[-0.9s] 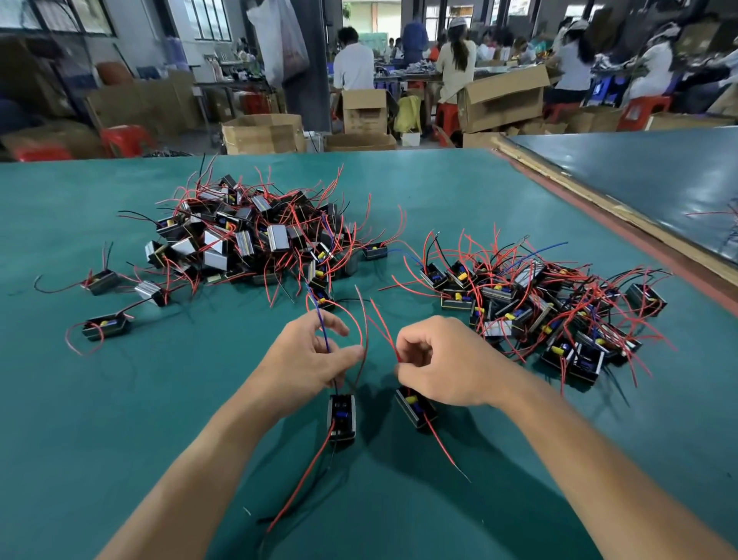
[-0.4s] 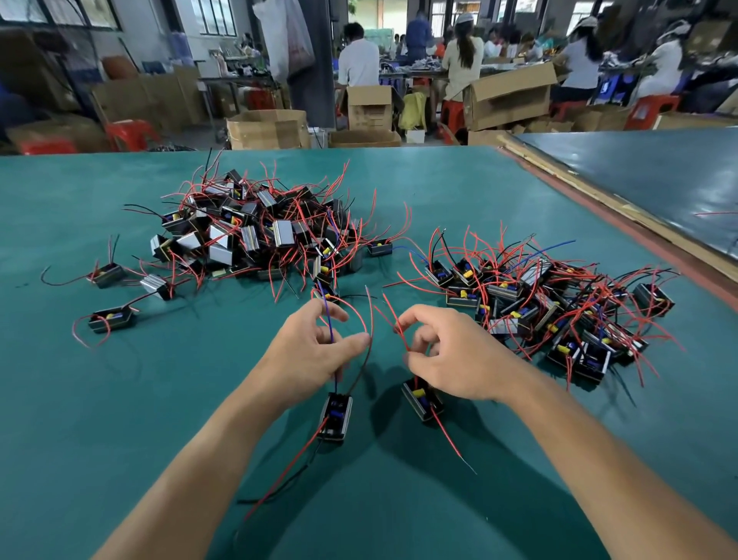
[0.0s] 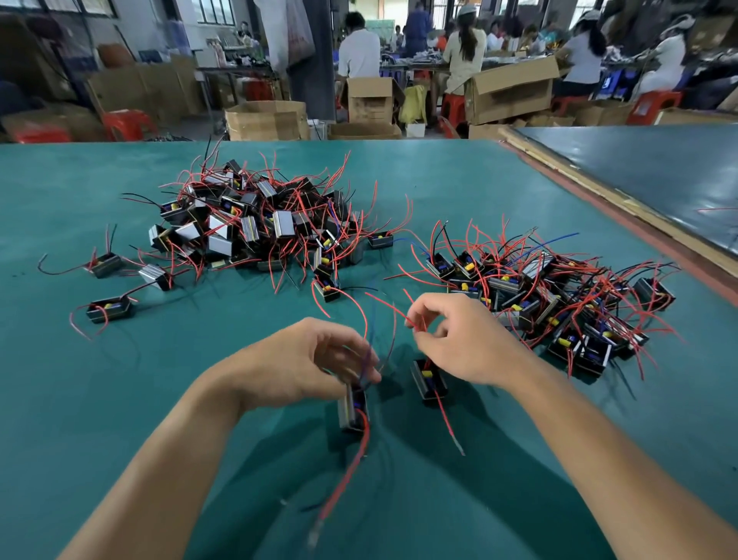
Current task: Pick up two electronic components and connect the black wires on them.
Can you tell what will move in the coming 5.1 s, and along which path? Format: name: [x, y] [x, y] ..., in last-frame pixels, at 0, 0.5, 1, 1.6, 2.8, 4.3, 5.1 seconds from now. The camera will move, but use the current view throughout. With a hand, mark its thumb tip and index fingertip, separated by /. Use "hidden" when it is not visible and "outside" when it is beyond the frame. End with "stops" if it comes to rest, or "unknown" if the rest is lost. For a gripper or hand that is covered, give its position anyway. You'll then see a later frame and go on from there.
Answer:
black component with red, black and blue wires: [353, 409] [364, 404] [335, 351] [327, 351] [300, 349] [294, 358] [298, 350]
black component with yellow part and red wires: [429, 380] [430, 367] [430, 367] [429, 366] [417, 329] [410, 369] [410, 372]
left hand: [342, 392]/[373, 369] [368, 425]/[396, 377] [348, 343]/[333, 335] [268, 271]/[269, 242] [327, 344]/[346, 337] [345, 354]/[350, 341] [308, 360]/[345, 348]
right hand: [418, 334]/[411, 335] [423, 317]/[423, 317] [427, 312]/[424, 306] [440, 339]/[424, 335] [424, 305]/[429, 319] [423, 308]/[431, 323] [405, 374]/[401, 371]

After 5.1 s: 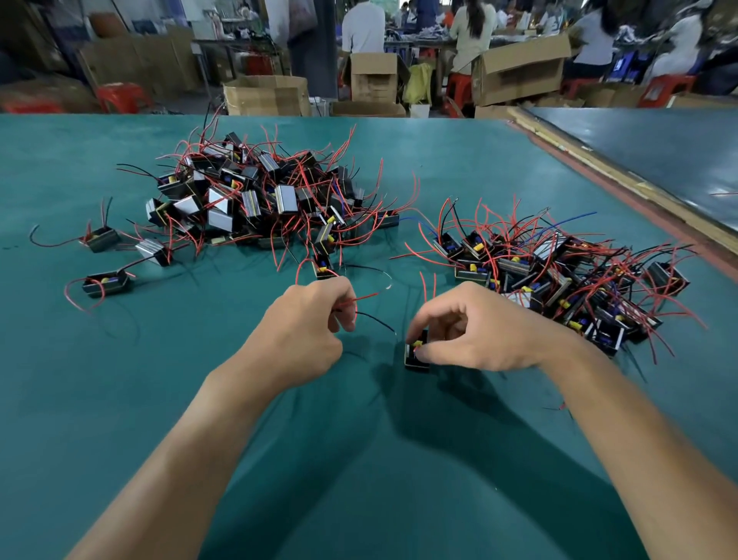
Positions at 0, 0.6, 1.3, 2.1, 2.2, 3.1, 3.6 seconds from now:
black component with red, black and blue wires: [302, 327] [320, 356] [313, 352] [316, 354] [316, 355] [324, 356] [326, 354]
black component with yellow part and red wires: [417, 352] [416, 351] [405, 363] [399, 363] [399, 364] [413, 365] [411, 361]
left hand: [312, 338]/[351, 326] [388, 323]/[397, 326] [383, 309]/[389, 318] [390, 322]/[395, 331] [389, 323]/[393, 331] [406, 340]/[399, 351] [392, 313]/[402, 333]
right hand: [412, 354]/[408, 351] [405, 326]/[421, 340] [394, 332]/[409, 356] [403, 344]/[390, 353] [401, 343]/[389, 352] [397, 313]/[388, 307] [404, 306]/[401, 297]

